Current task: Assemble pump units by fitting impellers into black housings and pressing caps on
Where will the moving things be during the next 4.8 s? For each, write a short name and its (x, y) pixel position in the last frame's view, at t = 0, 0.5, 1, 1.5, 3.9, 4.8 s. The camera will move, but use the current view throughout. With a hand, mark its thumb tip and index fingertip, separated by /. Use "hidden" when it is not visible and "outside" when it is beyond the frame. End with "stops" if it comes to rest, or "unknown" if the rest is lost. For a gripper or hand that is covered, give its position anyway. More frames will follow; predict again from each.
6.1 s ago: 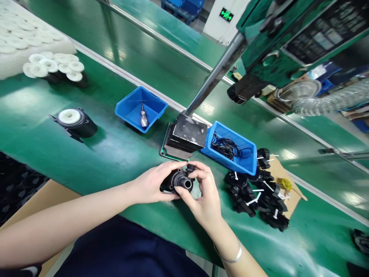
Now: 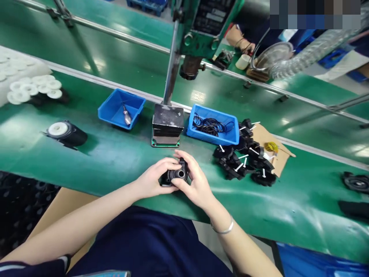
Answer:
black pump cap with white shaft: hidden hidden hidden hidden (306, 193) (172, 165)
left hand: (177, 187)/(182, 169) (178, 187)/(181, 171) (177, 186)/(180, 171) (177, 187)/(180, 172) (165, 170)/(158, 144) (163, 144)/(153, 108)
right hand: (172, 178)/(176, 153) (173, 182)/(175, 157) (174, 181)/(176, 157) (174, 181)/(176, 157) (315, 193)/(306, 178) (176, 165)/(174, 143)

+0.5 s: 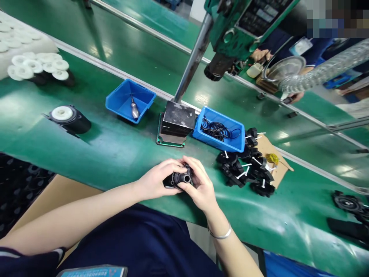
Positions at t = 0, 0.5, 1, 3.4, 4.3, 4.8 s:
black pump cap with white shaft: hidden hidden hidden (306, 209) (177, 166) (177, 167)
left hand: (181, 189)/(187, 173) (181, 188)/(186, 173) (181, 189)/(186, 174) (170, 170)/(168, 143) (169, 142)/(164, 105) (174, 133)/(164, 118)
right hand: (178, 183)/(183, 158) (179, 182)/(183, 158) (179, 183)/(183, 158) (316, 210)/(307, 194) (183, 166)/(180, 143) (185, 169)/(179, 143)

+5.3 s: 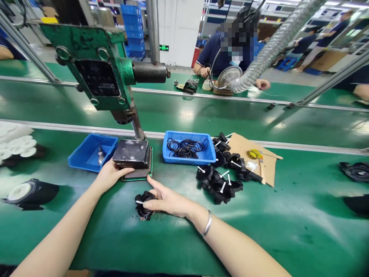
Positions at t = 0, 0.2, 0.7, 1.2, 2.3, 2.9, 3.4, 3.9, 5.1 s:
black pump cap with white shaft: (146, 205) (145, 204) (146, 203) (165, 202) (169, 202) (170, 199) (172, 192) (161, 191) (133, 199)
black housing with white impeller: (31, 194) (31, 194) (31, 194) (31, 194) (31, 194) (31, 194) (31, 194) (121, 206) (126, 204)
left hand: (135, 167)/(131, 161) (135, 167)/(131, 160) (134, 167)/(131, 159) (133, 162)/(119, 137) (133, 166)/(125, 140) (134, 164)/(125, 138) (35, 209)/(36, 168) (124, 220)/(126, 186) (136, 214)/(132, 183)
right hand: (145, 206)/(147, 175) (145, 206)/(147, 174) (146, 204)/(147, 176) (166, 197)/(167, 192) (176, 193)/(164, 188) (179, 186)/(163, 186) (178, 186)/(169, 177) (165, 180)/(162, 181) (129, 206)/(132, 195)

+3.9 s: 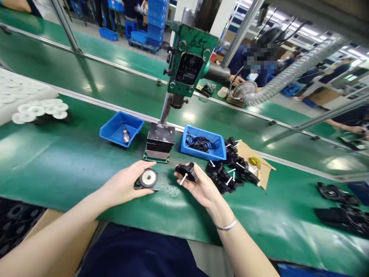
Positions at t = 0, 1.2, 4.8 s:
black pump cap with white shaft: (186, 172) (161, 175) (170, 114)
black housing with white impeller: (147, 179) (153, 178) (166, 122)
left hand: (151, 190)/(155, 164) (161, 188)/(160, 162) (169, 135)/(165, 116)
right hand: (193, 164)/(186, 166) (158, 180)/(163, 171) unknown

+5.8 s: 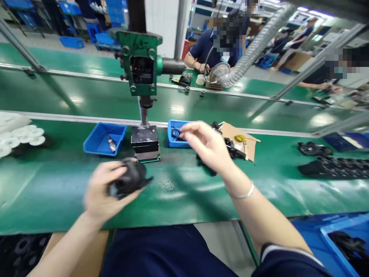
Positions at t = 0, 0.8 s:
black pump cap with white shaft: (127, 178) (161, 179)
black housing with white impeller: (133, 176) (154, 184)
left hand: (146, 187)/(143, 170) (159, 195)/(161, 175)
right hand: (183, 138)/(180, 131) (157, 185)/(160, 160)

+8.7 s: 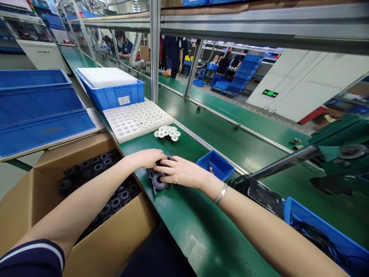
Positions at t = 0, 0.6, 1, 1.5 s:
bunch of four black housings: (162, 174) (162, 165) (154, 152) (154, 152)
left hand: (159, 167)/(165, 166) (155, 181)/(166, 155) (103, 132)/(93, 119) (99, 171)/(94, 168)
right hand: (167, 178)/(163, 180) (156, 181)/(164, 159) (154, 186)/(149, 172) (139, 201)/(135, 196)

